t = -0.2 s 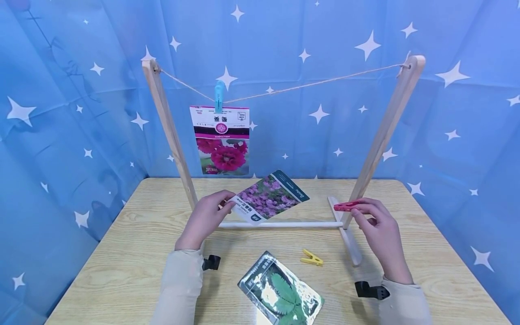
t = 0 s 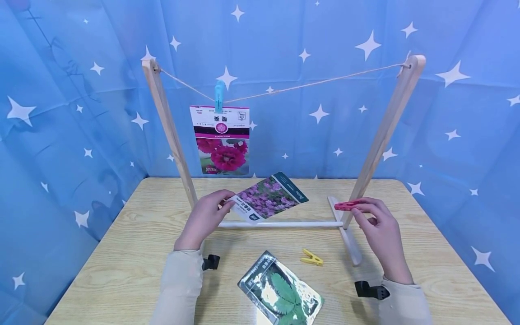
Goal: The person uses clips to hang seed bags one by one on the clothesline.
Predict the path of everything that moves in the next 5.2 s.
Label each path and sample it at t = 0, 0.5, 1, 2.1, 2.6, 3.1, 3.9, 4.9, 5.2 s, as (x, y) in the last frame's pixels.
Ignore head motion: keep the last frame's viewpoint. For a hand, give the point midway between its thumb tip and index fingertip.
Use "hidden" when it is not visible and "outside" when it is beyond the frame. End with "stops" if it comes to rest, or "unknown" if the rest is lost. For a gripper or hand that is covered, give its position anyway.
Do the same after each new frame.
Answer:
purple flower seed packet: (268, 198) (269, 191) (271, 183) (276, 168) (277, 162) (284, 157) (281, 151) (278, 146) (280, 146)
red clothespin: (346, 206) (347, 204) (348, 202) (350, 200) (351, 198) (350, 198) (344, 188) (333, 165) (326, 151)
left hand: (242, 200) (241, 198) (242, 195) (246, 186) (249, 183) (260, 181) (258, 176) stops
right hand: (359, 210) (358, 210) (361, 208) (363, 207) (364, 204) (363, 203) (358, 195) (344, 172) (339, 160)

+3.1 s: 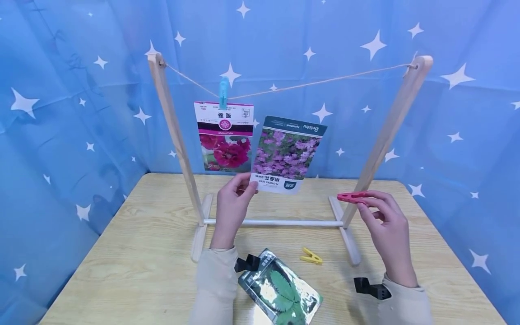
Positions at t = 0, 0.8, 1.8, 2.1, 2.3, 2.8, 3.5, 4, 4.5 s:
purple flower seed packet: (287, 155) (284, 149) (282, 144) stops
red clothespin: (352, 198) (346, 188) (336, 164) (329, 150) (324, 140) (317, 115) (307, 89) (302, 77) (296, 79)
right hand: (365, 204) (360, 195) (347, 172) (343, 159) (336, 147) (330, 120) (326, 87) (318, 69) (310, 69)

